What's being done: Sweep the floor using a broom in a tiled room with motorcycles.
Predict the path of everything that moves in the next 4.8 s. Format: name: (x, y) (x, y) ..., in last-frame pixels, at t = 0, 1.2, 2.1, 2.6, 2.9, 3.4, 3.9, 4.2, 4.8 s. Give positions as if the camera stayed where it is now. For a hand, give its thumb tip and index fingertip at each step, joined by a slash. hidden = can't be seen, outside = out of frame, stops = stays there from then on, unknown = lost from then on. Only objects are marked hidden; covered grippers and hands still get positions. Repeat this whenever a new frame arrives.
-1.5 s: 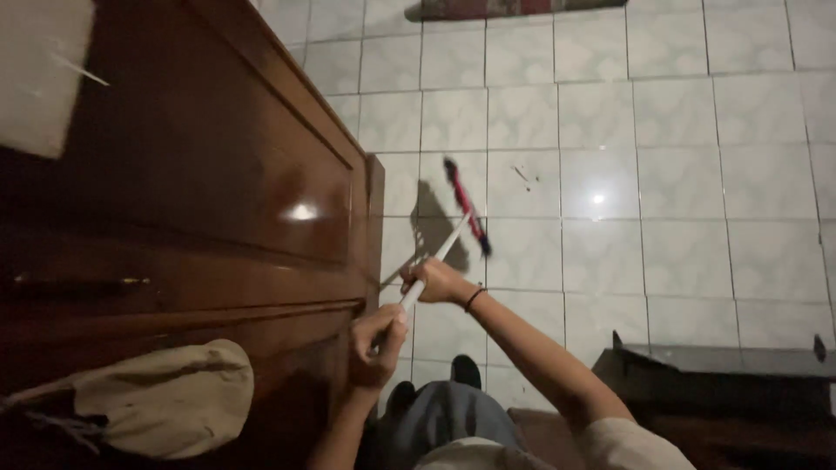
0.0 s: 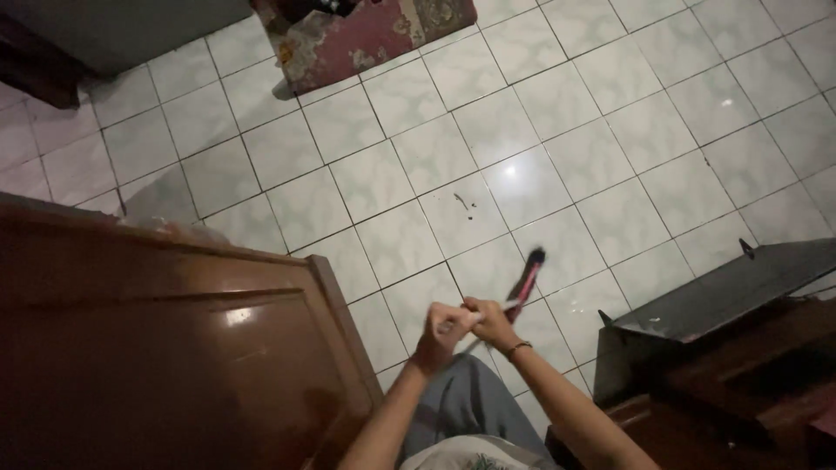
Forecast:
pink and black broom with white handle: (520, 295) (557, 226) (425, 174) (579, 160) (561, 185) (454, 179) (553, 117) (553, 108) (416, 72)
left hand: (473, 313)/(472, 323) (543, 285)/(526, 292) (455, 197)/(443, 225) (549, 177)/(533, 206) (532, 213)/(523, 239) (476, 201)/(470, 236) (532, 132)/(520, 165) (534, 122)/(525, 148) (440, 81)/(436, 109)
right hand: (463, 313)/(464, 306) (513, 272)/(520, 264) (412, 237)/(423, 228) (526, 213)/(528, 206) (513, 237)/(520, 232) (436, 239)/(442, 230) (510, 183)/(508, 174) (516, 163)/(521, 156) (410, 134)/(420, 127)

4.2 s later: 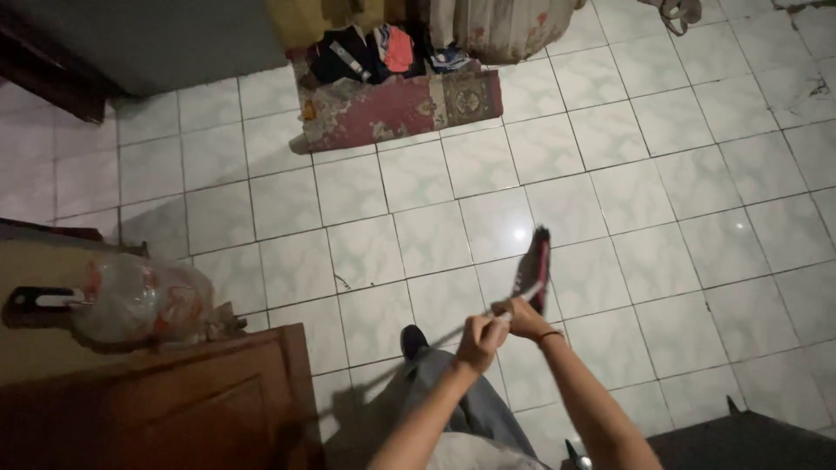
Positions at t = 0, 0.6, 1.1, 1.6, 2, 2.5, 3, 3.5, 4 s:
pink and black broom with white handle: (533, 287) (399, 229) (478, 160) (521, 172) (404, 176) (450, 136) (454, 140) (295, 136) (420, 115)
left hand: (504, 317)/(491, 339) (411, 267)/(402, 294) (521, 176)/(503, 204) (492, 204)/(494, 220) (444, 194)/(440, 217) (460, 144)/(451, 176) (402, 169)/(397, 189) (308, 150)/(305, 168) (388, 136)/(385, 155)
right hand: (491, 320)/(498, 313) (385, 279)/(398, 272) (463, 224)/(474, 218) (480, 225)/(483, 223) (402, 234)/(410, 228) (437, 207)/(438, 204) (420, 198)/(415, 190) (298, 192)/(315, 188) (407, 173)/(412, 168)

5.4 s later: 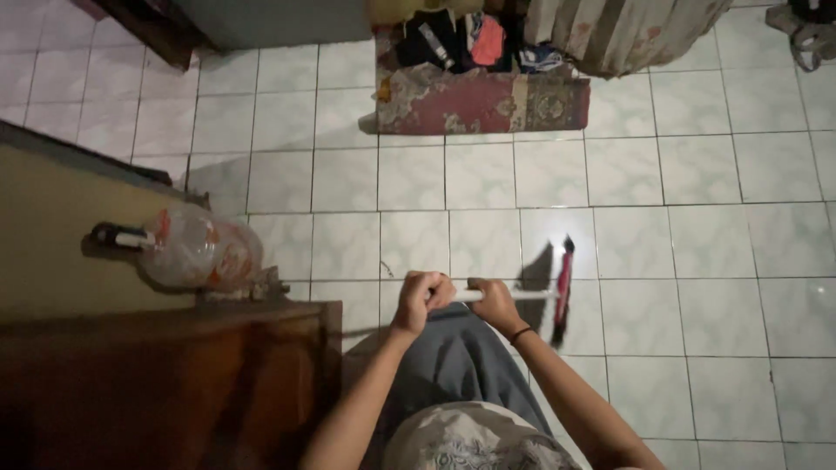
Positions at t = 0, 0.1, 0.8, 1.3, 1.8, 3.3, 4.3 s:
pink and black broom with white handle: (533, 295) (530, 325) (359, 247) (362, 324) (340, 331) (338, 192) (402, 171)
left hand: (434, 272)/(427, 303) (437, 294)/(429, 322) (368, 308)/(358, 320) (294, 283)/(272, 305) (295, 317)/(277, 327) (272, 181)/(269, 209) (330, 138)/(322, 156)
right hand: (473, 298)/(467, 283) (469, 323)/(465, 303) (346, 283)/(358, 284) (326, 297)/(337, 296) (308, 313)/(322, 309) (304, 220)/(296, 209) (366, 188)/(368, 174)

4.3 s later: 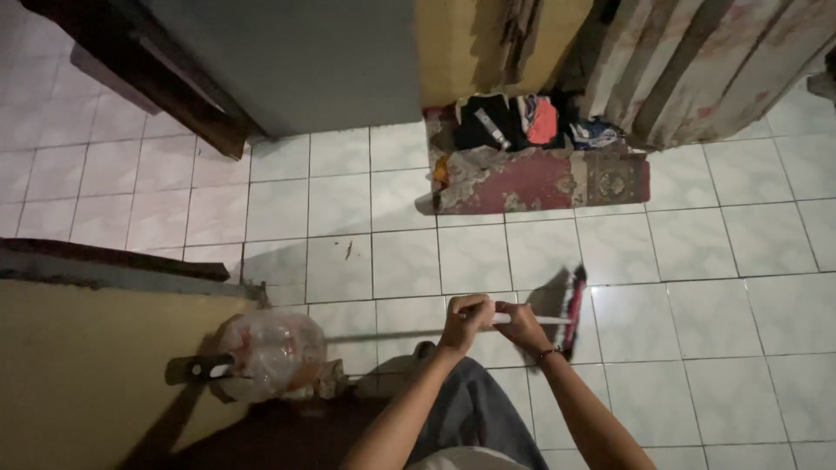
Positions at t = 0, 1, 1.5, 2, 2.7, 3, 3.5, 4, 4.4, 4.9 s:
pink and black broom with white handle: (551, 320) (358, 216) (475, 241) (345, 196) (412, 253) (330, 236) (207, 172) (314, 142) (255, 124) (167, 63)
left hand: (490, 302)/(479, 319) (369, 247)/(370, 256) (419, 260)/(418, 266) (360, 227)/(360, 236) (340, 246)/(344, 256) (277, 241)/(285, 242) (189, 199)/(185, 219) (256, 160)/(264, 151) (217, 131)/(223, 131) (175, 64)/(177, 79)
right hand: (491, 321)/(489, 305) (359, 266)/(365, 261) (426, 274)/(432, 269) (340, 255)/(349, 250) (364, 269)/(371, 259) (304, 262)/(315, 262) (230, 227)/(248, 222) (299, 192)/(307, 186) (242, 180)/(248, 176) (199, 106)/(211, 116)

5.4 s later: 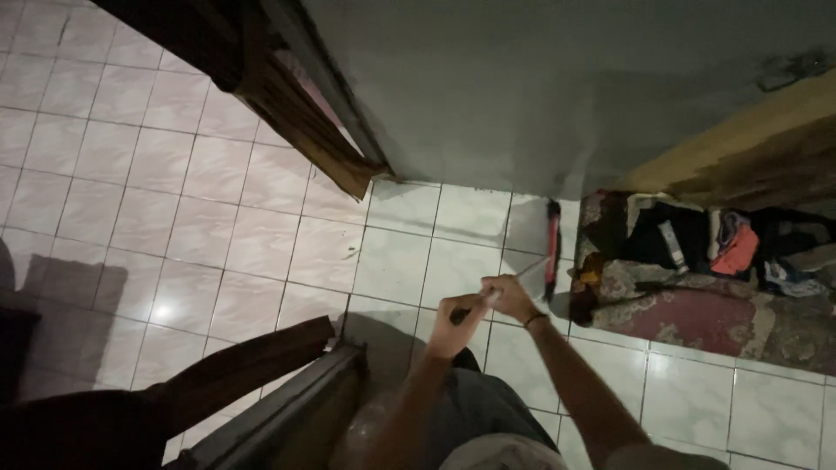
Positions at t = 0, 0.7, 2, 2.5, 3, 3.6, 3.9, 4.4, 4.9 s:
pink and black broom with white handle: (538, 265) (469, 347) outside outside outside outside outside (520, 469) (478, 391)
left hand: (487, 302)/(485, 314) (487, 432)/(488, 416) outside outside outside outside outside outside outside
right hand: (482, 295)/(489, 293) (445, 367)/(443, 358) outside outside outside outside outside outside (452, 459)/(460, 447)

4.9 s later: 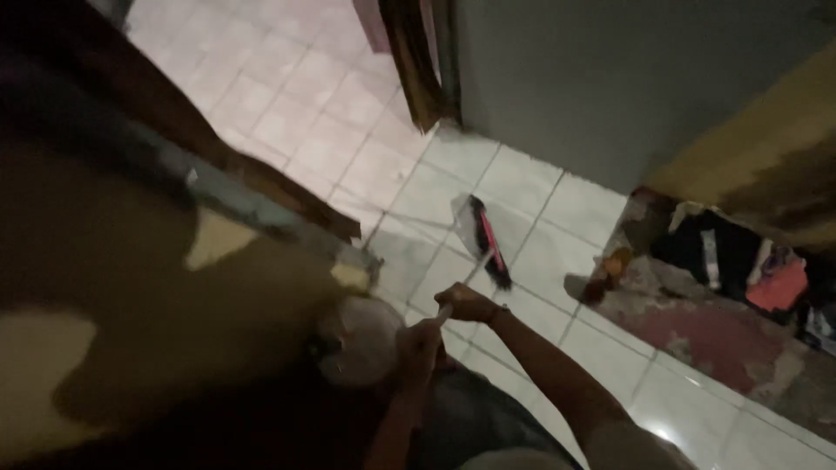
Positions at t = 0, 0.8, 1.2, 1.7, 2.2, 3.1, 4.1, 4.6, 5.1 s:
pink and black broom with white handle: (483, 261) (444, 226) (406, 156) (495, 158) (441, 113) (459, 146) (372, 105) (459, 165) (354, 73)
left hand: (425, 321)/(422, 335) (381, 193)/(368, 215) (392, 205)/(390, 207) (412, 119)/(404, 147) (366, 101)/(366, 120) (371, 91)/(358, 112) (361, 106)/(349, 130) (399, 135)/(390, 151) (350, 65)/(353, 83)
right hand: (439, 317)/(449, 311) (399, 242)/(396, 228) (375, 204)/(386, 197) (445, 180)/(450, 174) (383, 127)/(386, 125) (398, 162)/(399, 157) (355, 146)/(358, 146) (412, 184)/(413, 185) (344, 120)/(347, 122)

